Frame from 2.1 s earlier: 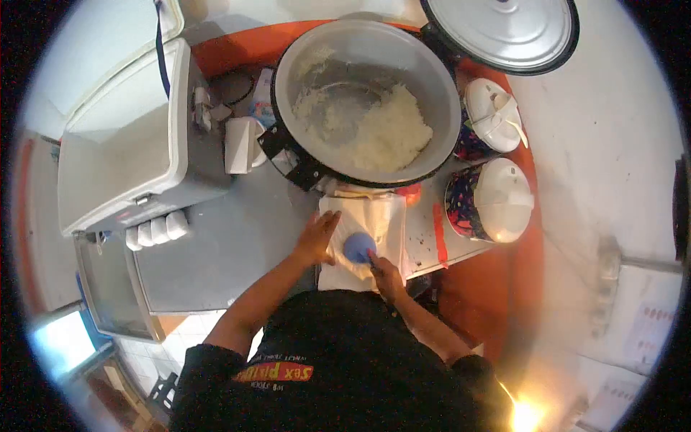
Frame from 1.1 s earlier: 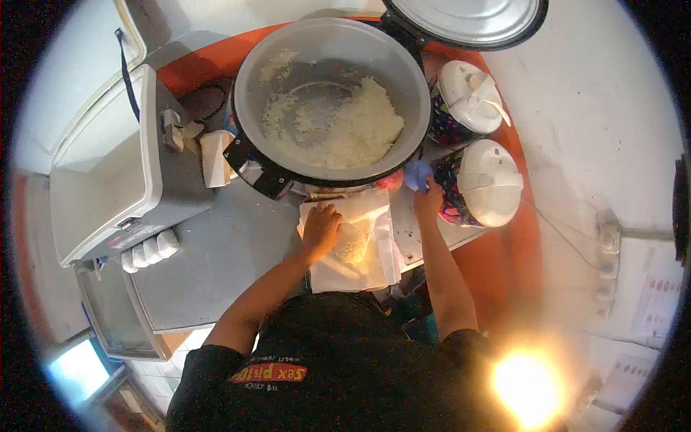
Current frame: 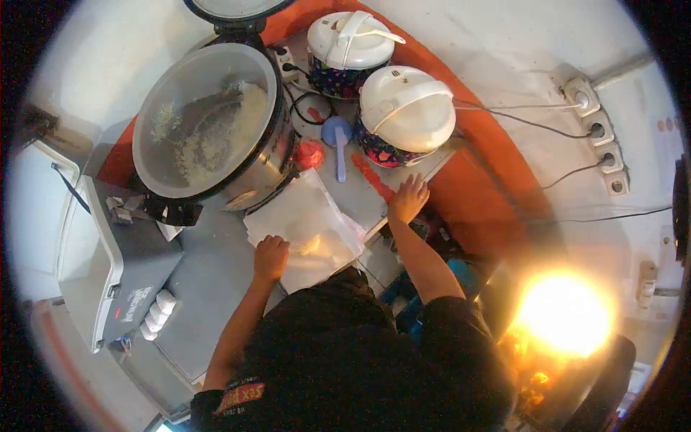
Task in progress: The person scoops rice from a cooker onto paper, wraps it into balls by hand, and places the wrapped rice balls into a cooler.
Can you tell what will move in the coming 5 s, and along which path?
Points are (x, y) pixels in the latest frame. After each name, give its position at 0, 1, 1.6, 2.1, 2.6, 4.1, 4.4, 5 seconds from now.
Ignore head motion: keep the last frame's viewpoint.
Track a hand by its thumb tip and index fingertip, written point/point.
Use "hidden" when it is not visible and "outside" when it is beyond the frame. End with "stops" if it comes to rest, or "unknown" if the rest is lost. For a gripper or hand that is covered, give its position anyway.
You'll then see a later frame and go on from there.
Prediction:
white paper rice wrapper: (307, 238) (313, 234) (312, 235) (300, 242) (297, 240) (294, 235) (298, 238) (294, 227)
left hand: (286, 247)/(286, 244) (289, 246)/(290, 242) (288, 243)/(289, 239) (291, 255)/(290, 249) (267, 249)/(263, 238) (276, 233)/(271, 230) (280, 243)/(276, 233) (280, 235)/(279, 234)
right hand: (398, 183)/(405, 173) (417, 167)/(414, 165) (462, 156)/(465, 156) (311, 252)/(293, 231) (325, 251)/(300, 235) (302, 216)/(301, 214) (314, 227)/(305, 221) (305, 204)/(301, 197)

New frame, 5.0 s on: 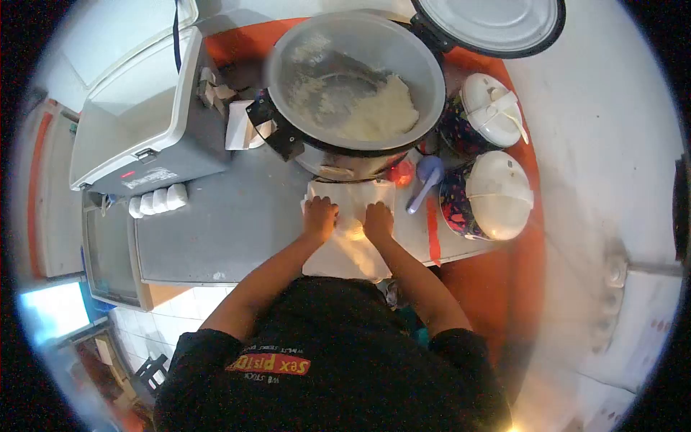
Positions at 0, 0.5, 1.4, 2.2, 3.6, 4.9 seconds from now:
blue plastic rice scoop: (430, 173) (430, 173) (430, 173) (430, 173) (430, 173) (318, 71)
white paper rice wrapper: (349, 221) (338, 226) (217, 210) hidden (195, 190) (195, 190)
left hand: (334, 219)/(333, 218) (322, 238)/(327, 225) (219, 294)/(213, 284) (225, 357)/(224, 353) (218, 226)/(222, 220) (266, 118)/(257, 99)
right hand: (371, 210)/(372, 202) (331, 224)/(355, 212) (204, 203)/(214, 197) (150, 297)/(151, 283) (438, 35)/(436, 41) (337, 78)/(334, 71)

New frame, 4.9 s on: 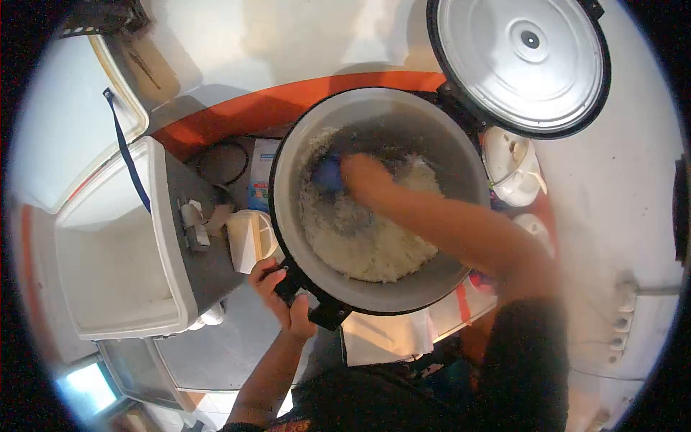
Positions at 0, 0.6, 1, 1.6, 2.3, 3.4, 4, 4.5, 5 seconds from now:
blue plastic rice scoop: (329, 175) (337, 245) (346, 250) (333, 222) (355, 255) (424, 354) (389, 331) (449, 307) (455, 271)
white paper rice wrapper: (380, 337) (380, 337) (380, 337) (380, 337) (380, 337) (380, 337) (380, 337) (399, 335) (401, 341)
left hand: (301, 294)/(280, 269) (306, 294)/(279, 271) (305, 294)/(280, 270) (305, 296)/(282, 271) (301, 295)/(286, 269) (363, 342)/(366, 319) (363, 344)/(363, 313) (374, 317)/(372, 299) (375, 339)/(377, 332)
right hand: (353, 177)/(346, 165) (345, 229)/(340, 227) (359, 234)/(350, 227) (355, 216)/(350, 207) (386, 258)/(383, 256) (431, 368)/(423, 363) (395, 345)/(402, 321) (446, 314)/(464, 291) (407, 329)/(405, 308)

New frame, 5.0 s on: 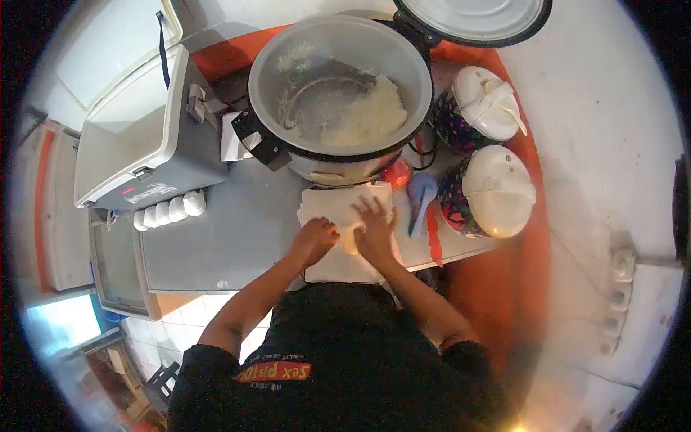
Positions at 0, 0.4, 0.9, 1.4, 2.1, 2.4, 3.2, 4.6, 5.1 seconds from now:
white paper rice wrapper: (347, 234) (339, 240) (340, 257) (351, 244) (345, 236) (343, 242) (341, 235) (214, 198) (207, 196)
left hand: (329, 241)/(333, 235) (306, 229)/(308, 219) (317, 247)/(319, 250) (339, 239)/(335, 237) (327, 227)/(330, 222) (324, 244)/(329, 231) (326, 245)/(328, 235) (208, 306)/(202, 297) (214, 205)/(210, 189)
right hand: (357, 228)/(357, 202) (361, 266)/(349, 238) (353, 264)/(352, 244) (363, 242)/(365, 238) (362, 229)/(364, 226) (367, 250)/(361, 238) (346, 233)/(355, 226) (207, 188)/(225, 178) (420, 193)/(428, 194)

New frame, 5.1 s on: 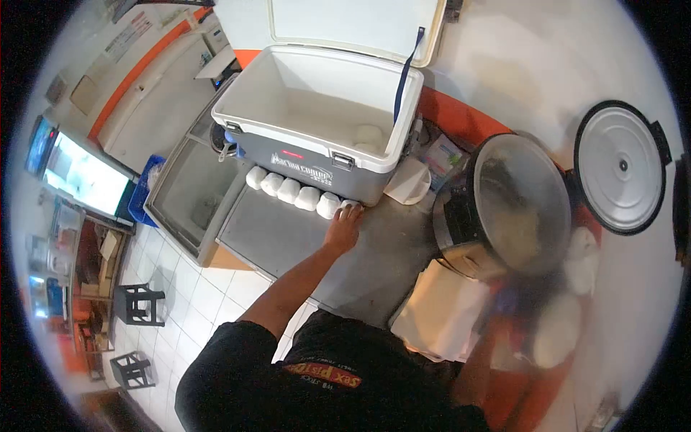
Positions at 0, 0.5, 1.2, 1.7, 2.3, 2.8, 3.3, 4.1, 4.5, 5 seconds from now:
blue plastic rice scoop: (505, 301) (522, 324) (498, 225) (497, 229) (528, 277) (438, 311) (457, 312) (504, 307) stops
left hand: (357, 224)/(362, 209) (382, 251)/(388, 235) (473, 194)/(471, 181) (470, 194)/(470, 182) (435, 292)/(451, 276) (414, 311)/(443, 278) (434, 287)/(448, 274) (436, 314)/(443, 311) (424, 298)/(427, 287) (426, 317)/(425, 319)
right hand: (511, 308)/(513, 311) (519, 320)/(529, 326) (511, 226)/(510, 224) (514, 234)/(508, 231) (528, 292)/(524, 289) (440, 330)/(451, 313) (460, 333)/(477, 316) (452, 314)/(461, 295) (443, 339)/(448, 316) (434, 336)/(446, 319)

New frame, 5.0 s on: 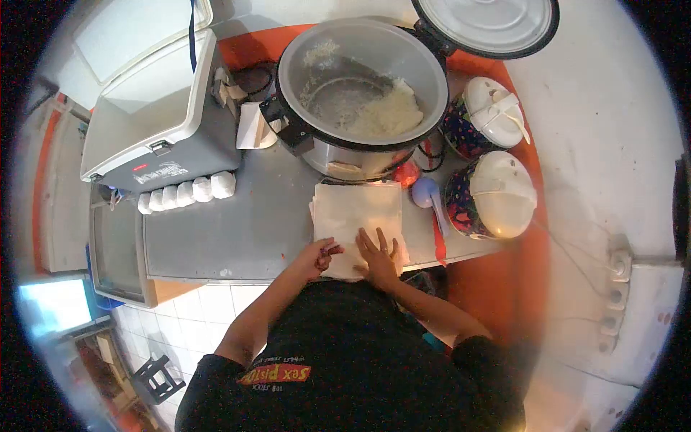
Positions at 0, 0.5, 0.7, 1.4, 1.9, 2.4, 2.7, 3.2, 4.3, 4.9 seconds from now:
blue plastic rice scoop: (425, 194) (425, 194) (425, 194) (425, 194) (425, 194) (425, 194) (425, 194) (425, 194) (456, 200) (366, 100)
white paper rice wrapper: (349, 244) (358, 233) (356, 231) (353, 227) (355, 217) (349, 217) (344, 213) (302, 194) (241, 175) (241, 175)
left hand: (333, 243)/(336, 246) (350, 234)/(347, 226) (338, 223)/(334, 219) (334, 226)/(337, 218) (337, 219)/(337, 216) (334, 235)/(338, 223) (333, 232)/(336, 217) (294, 210)/(293, 199) (240, 186)/(231, 185) (277, 103)/(264, 92)
right hand: (356, 258)/(357, 235) (370, 231)/(372, 226) (376, 224)/(378, 221) (372, 232)/(371, 221) (375, 215)/(374, 210) (350, 221)/(365, 214) (335, 218)/(358, 200) (288, 196)/(307, 177) (448, 209)/(464, 202) (372, 85)/(376, 86)

